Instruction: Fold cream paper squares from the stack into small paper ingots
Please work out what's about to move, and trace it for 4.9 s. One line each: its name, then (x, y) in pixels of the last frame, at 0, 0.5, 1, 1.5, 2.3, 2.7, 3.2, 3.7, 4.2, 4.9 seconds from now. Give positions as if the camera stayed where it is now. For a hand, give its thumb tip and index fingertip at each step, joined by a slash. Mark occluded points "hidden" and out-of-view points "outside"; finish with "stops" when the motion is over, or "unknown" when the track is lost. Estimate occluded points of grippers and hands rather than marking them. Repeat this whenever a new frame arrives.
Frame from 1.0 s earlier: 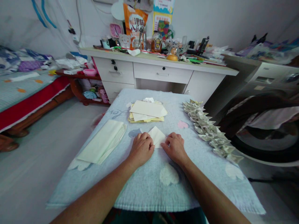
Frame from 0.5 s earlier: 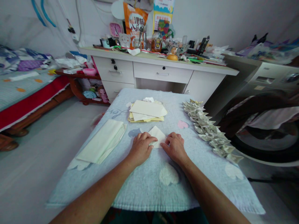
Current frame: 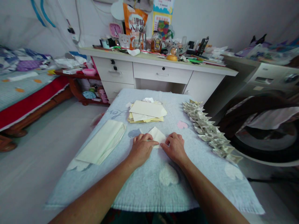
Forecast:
folded cream paper sheet: (156, 137) (157, 137) (156, 136) (156, 137) (158, 137) (160, 139) (158, 138) (157, 137) (161, 133) (158, 150)
left hand: (152, 146)/(160, 144) (152, 146)/(160, 142) (152, 147)/(159, 142) (152, 145)/(156, 139) (154, 146)/(161, 143) (153, 146)/(161, 143) (153, 146)/(156, 130) (153, 146)/(149, 124) (156, 139)/(155, 135) (154, 140)/(151, 134)
right hand: (162, 144)/(166, 146) (163, 143)/(166, 145) (162, 144)/(159, 145) (159, 146)/(160, 144) (161, 145)/(165, 132) (168, 146)/(171, 128) (163, 143)/(166, 132) (164, 144)/(165, 131) (164, 138)/(162, 133) (164, 140)/(164, 134)

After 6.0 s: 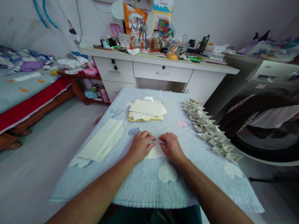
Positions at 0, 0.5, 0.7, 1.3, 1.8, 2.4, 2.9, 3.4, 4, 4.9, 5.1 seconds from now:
right hand: (163, 143)/(159, 141) (162, 146)/(155, 144) (162, 146)/(155, 145) (162, 147)/(155, 145) (161, 148)/(155, 146) (161, 148)/(155, 146) (161, 153)/(157, 149) (160, 153)/(156, 149) (160, 153)/(157, 149) (173, 154)/(172, 157) (163, 146)/(160, 149)

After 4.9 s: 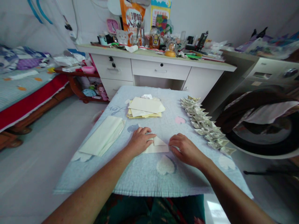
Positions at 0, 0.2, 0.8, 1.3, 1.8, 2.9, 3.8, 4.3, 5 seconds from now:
left hand: (152, 141)/(156, 136) (153, 141)/(156, 134) (150, 140)/(154, 136) (151, 141)/(154, 137) (150, 141)/(153, 139) (149, 142)/(151, 140) (146, 157)/(151, 143) (148, 154)/(153, 145) (150, 153)/(152, 146)
right hand: (170, 148)/(170, 151) (161, 141)/(158, 144) (158, 144)/(153, 143) (158, 144)/(154, 143) (159, 145)/(154, 143) (159, 146)/(151, 135) (160, 146)/(153, 132) (154, 157)/(156, 145) (157, 152)/(156, 145)

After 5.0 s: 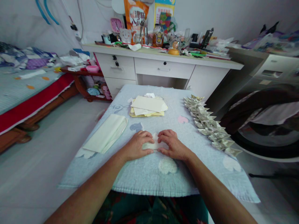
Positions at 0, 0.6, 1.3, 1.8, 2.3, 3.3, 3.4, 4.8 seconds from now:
left hand: (153, 152)/(155, 145) (148, 148)/(152, 148) (149, 148)/(152, 149) (147, 148)/(151, 146) (152, 146)/(154, 148) (148, 141)/(146, 144) (148, 141)/(145, 143) (150, 146)/(157, 146)
right hand: (159, 152)/(159, 144) (164, 151)/(158, 145) (163, 148)/(162, 150) (164, 146)/(163, 149) (159, 146)/(156, 148) (161, 143)/(163, 145) (161, 143)/(164, 145) (169, 137)/(168, 134)

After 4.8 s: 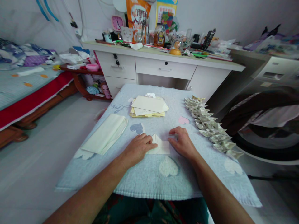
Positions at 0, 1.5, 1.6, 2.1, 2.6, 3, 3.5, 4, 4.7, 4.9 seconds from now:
folded cream paper sheet: (159, 146) (155, 145) (155, 145) (153, 145) (154, 144) (153, 131) (157, 135) (156, 135) (157, 132) (161, 131)
left hand: (151, 147)/(158, 147) (143, 144)/(144, 140) (143, 144)/(144, 140) (143, 144)/(146, 140) (150, 145)/(152, 137) (148, 132)/(147, 128) (153, 139)/(152, 134) (147, 131)/(148, 136) (151, 135)/(148, 134) (149, 136)/(147, 126)
right hand: (170, 139)/(169, 136) (168, 161)/(163, 151) (171, 160)/(166, 151) (158, 142)/(162, 136) (157, 142)/(158, 138) (161, 135)/(167, 121) (156, 138)/(153, 134) (156, 138)/(153, 135) (158, 135)/(157, 134) (164, 134)/(162, 133)

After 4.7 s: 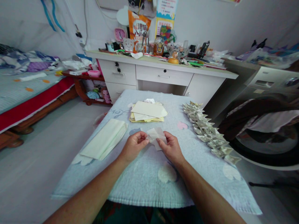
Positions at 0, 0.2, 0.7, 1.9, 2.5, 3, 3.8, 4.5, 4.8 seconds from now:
folded cream paper sheet: (156, 137) (160, 136) (152, 146) (153, 145) (153, 144) (154, 144) (153, 143) (149, 145) (149, 145)
left hand: (149, 140)/(147, 139) (148, 142)/(146, 132) (146, 151)/(149, 152) (148, 146)/(145, 150) (147, 147)/(144, 149) (148, 150)/(154, 150) (150, 150)/(154, 151) (144, 150)/(143, 148) (141, 150)/(144, 147)
right hand: (157, 140)/(156, 139) (163, 139)/(160, 138) (158, 150)/(156, 150) (161, 145)/(164, 146) (162, 144)/(166, 146) (162, 144)/(166, 146) (158, 144)/(154, 142) (147, 149)/(154, 145) (150, 148)/(155, 145)

